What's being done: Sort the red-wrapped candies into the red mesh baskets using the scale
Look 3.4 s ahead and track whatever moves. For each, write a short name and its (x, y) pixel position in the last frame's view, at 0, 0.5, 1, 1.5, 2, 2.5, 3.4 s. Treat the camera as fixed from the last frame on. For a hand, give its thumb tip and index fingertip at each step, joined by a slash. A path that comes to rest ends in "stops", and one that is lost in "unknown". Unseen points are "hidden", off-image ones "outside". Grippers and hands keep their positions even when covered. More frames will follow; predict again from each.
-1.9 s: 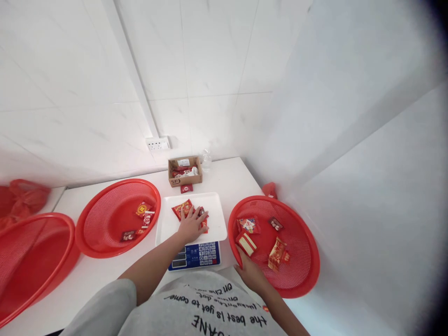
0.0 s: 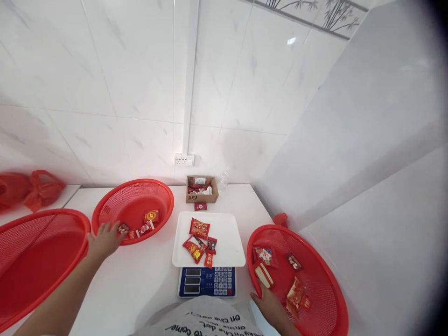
red mesh basket with candies: (133, 211) (59, 279) stops
empty red mesh basket: (35, 265) (54, 237) (70, 215) (135, 202) (145, 205) stops

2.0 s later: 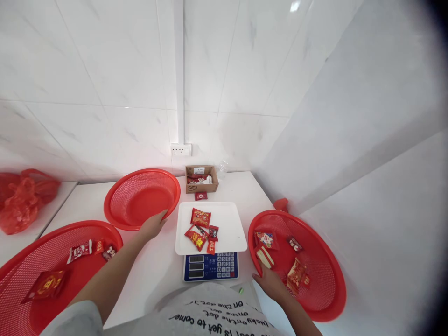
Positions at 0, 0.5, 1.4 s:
left hand: (166, 217)/(167, 209) (213, 252)/(215, 235) (184, 206)/(181, 196)

